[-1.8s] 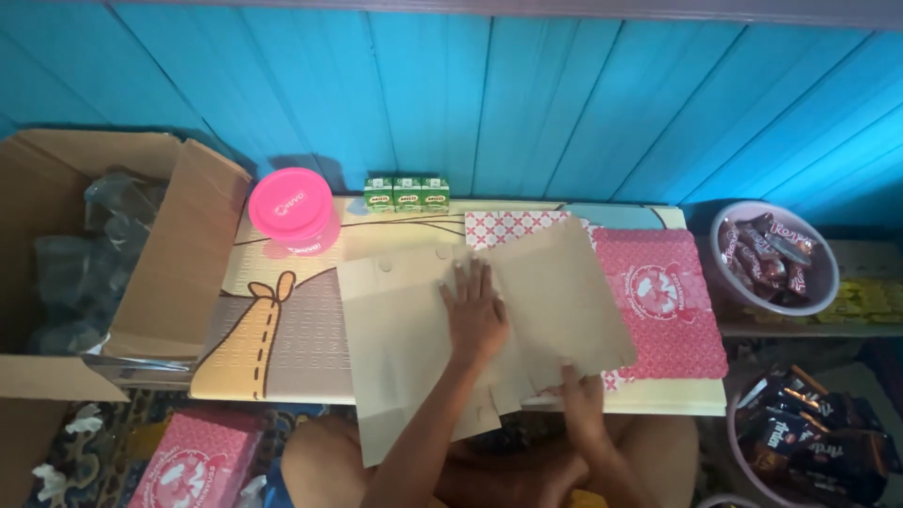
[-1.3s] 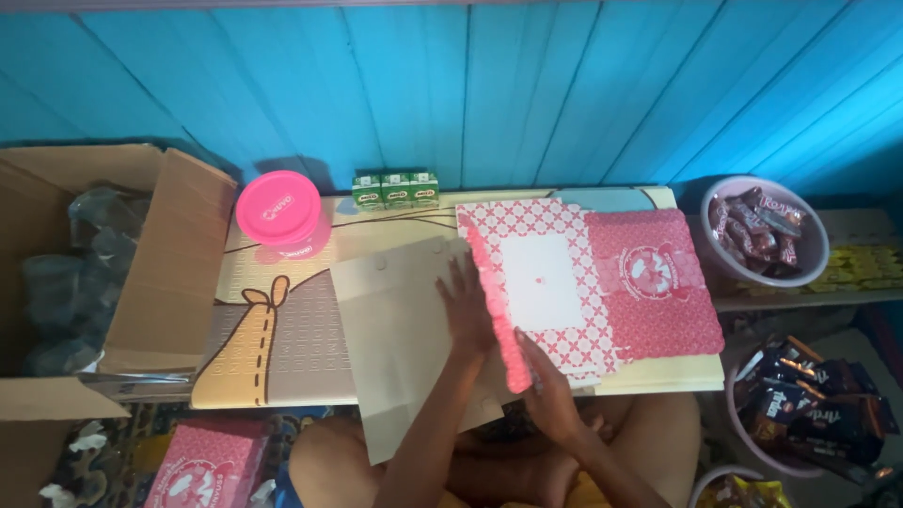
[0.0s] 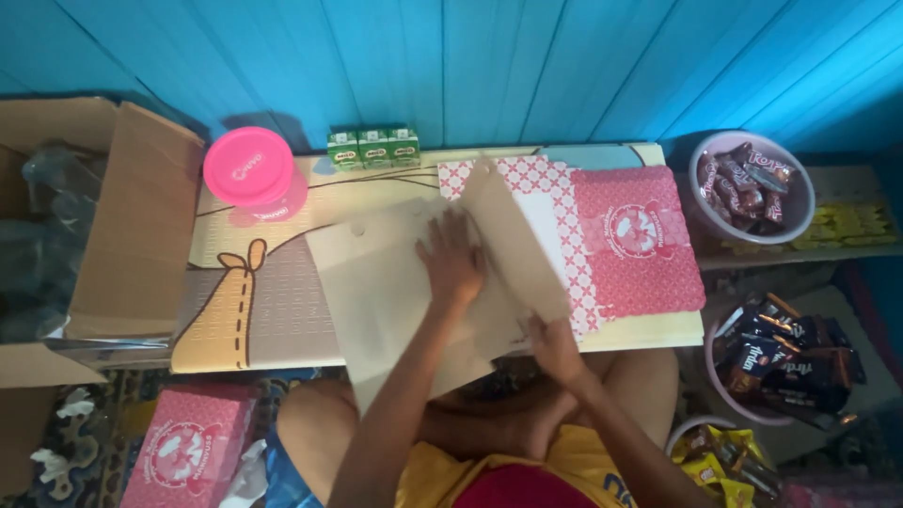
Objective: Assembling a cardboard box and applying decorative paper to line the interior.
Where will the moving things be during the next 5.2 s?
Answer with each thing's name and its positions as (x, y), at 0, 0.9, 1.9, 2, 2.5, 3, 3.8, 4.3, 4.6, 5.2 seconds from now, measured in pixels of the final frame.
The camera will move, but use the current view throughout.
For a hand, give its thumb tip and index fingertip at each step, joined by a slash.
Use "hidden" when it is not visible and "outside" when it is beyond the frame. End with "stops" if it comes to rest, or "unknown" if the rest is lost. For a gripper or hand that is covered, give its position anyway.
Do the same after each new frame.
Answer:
pink patterned cardboard box blank: (440, 294) (488, 323) (493, 350) (494, 350) (498, 349) (483, 302) (482, 313) (466, 293) (461, 282) (469, 287)
left hand: (477, 248)/(458, 214) (429, 273)/(407, 275) (429, 291)/(427, 285) (429, 292)/(426, 285) (427, 306)/(434, 283) (398, 280)/(372, 240) (385, 379)/(372, 343) (380, 257)/(356, 225) (358, 321)/(316, 309) (367, 306)/(340, 306)
right hand: (525, 304)/(529, 338) (536, 224)/(544, 183) (524, 331)/(509, 321) (525, 331)/(510, 322) (526, 340)/(509, 324) (514, 173)/(505, 129) (541, 339)/(544, 305) (488, 381)/(494, 354) (481, 285)/(485, 252) (465, 273)/(462, 236)

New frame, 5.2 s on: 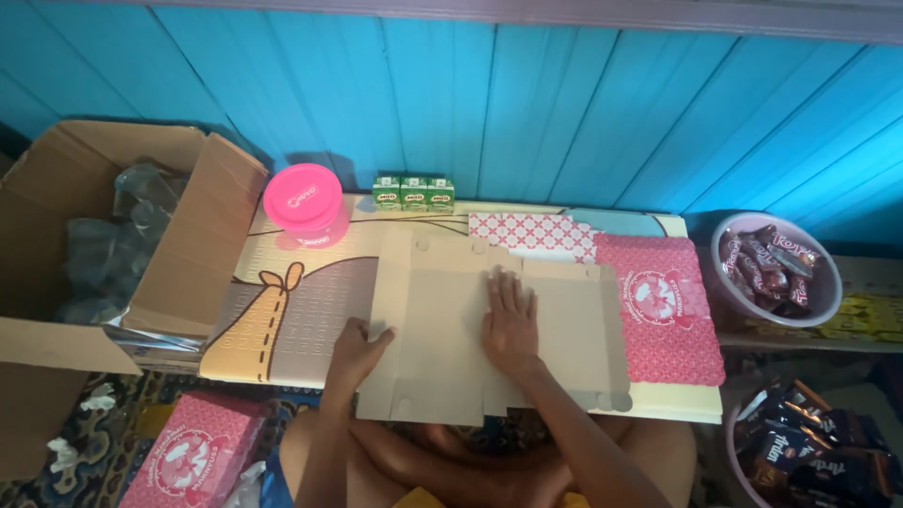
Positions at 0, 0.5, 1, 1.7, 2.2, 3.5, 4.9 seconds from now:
pink patterned cardboard box blank: (491, 327) (492, 324) (491, 323) (493, 329) (496, 322) (502, 322) (523, 317)
left hand: (392, 332)/(366, 330) (412, 330)/(388, 314) (411, 344)/(396, 329) (415, 350)/(407, 332) (417, 347)/(408, 332) (432, 348)/(422, 323) (466, 329)/(458, 300)
right hand: (489, 312)/(490, 277) (491, 314)/(491, 277) (492, 314)/(490, 278) (491, 324)/(491, 290) (489, 324)/(491, 293) (495, 346)/(492, 305) (495, 349)/(490, 311)

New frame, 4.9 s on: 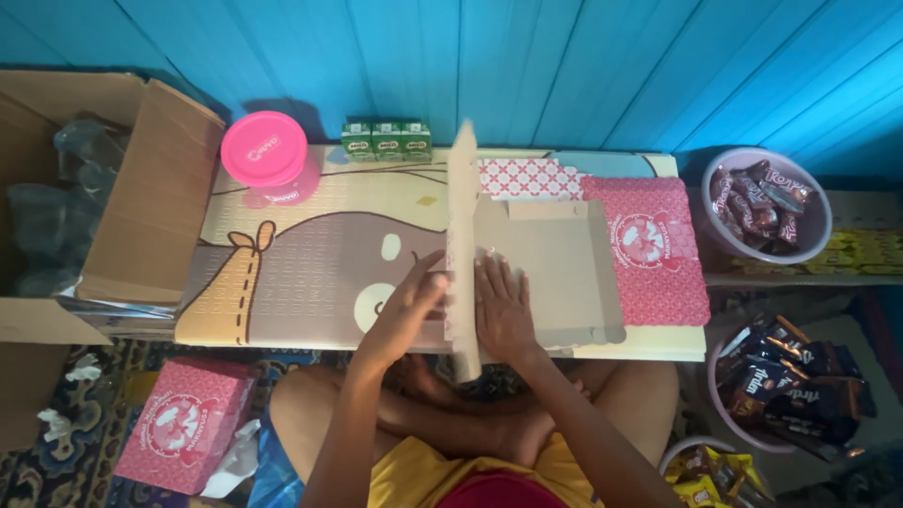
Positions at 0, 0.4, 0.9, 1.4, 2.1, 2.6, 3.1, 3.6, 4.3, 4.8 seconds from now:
pink patterned cardboard box blank: (508, 268) (501, 270) (520, 267) (520, 268) (537, 267) (478, 262) (483, 303) (454, 269) (471, 278) (461, 269)
left hand: (446, 283)/(439, 253) (500, 392)/(471, 332) (482, 338)/(453, 292) (494, 344)/(455, 293) (524, 362)/(523, 301) (402, 300)/(382, 285) (387, 300)/(400, 286) (363, 262)/(352, 239) (389, 262)/(377, 240) (369, 238)/(367, 225)
right hand: (481, 302)/(475, 263) (482, 304)/(481, 262) (488, 315)/(481, 274) (483, 327)/(484, 278) (481, 309)/(489, 273) (476, 294)/(478, 266) (512, 226)/(520, 197) (514, 222)/(547, 191) (414, 311)/(404, 284) (415, 307)/(406, 278)

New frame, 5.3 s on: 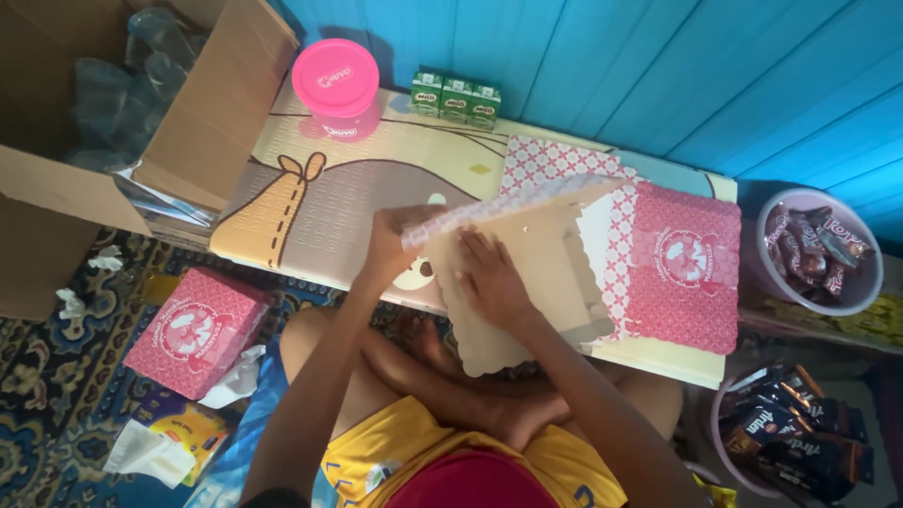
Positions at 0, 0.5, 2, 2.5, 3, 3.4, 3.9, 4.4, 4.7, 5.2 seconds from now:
pink patterned cardboard box blank: (519, 261) (518, 275) (521, 261) (517, 270) (516, 279) (519, 276) (526, 275) (524, 259) (533, 260) (561, 226)
left hand: (446, 223)/(442, 211) (446, 251)/(441, 232) (452, 217)/(448, 210) (452, 242)/(450, 230) (466, 265)/(458, 238) (466, 271)/(460, 235) (469, 266)/(464, 244) (454, 230)/(452, 213) (457, 224)/(455, 212) (543, 317)/(552, 291)
right hand: (459, 276)/(458, 241) (479, 276)/(480, 248) (505, 260)/(508, 225) (508, 263)/(514, 238) (523, 260)/(535, 238) (523, 251)/(541, 219) (524, 253)/(547, 224) (529, 245)/(543, 210) (574, 205)/(550, 191) (585, 199)/(611, 166)

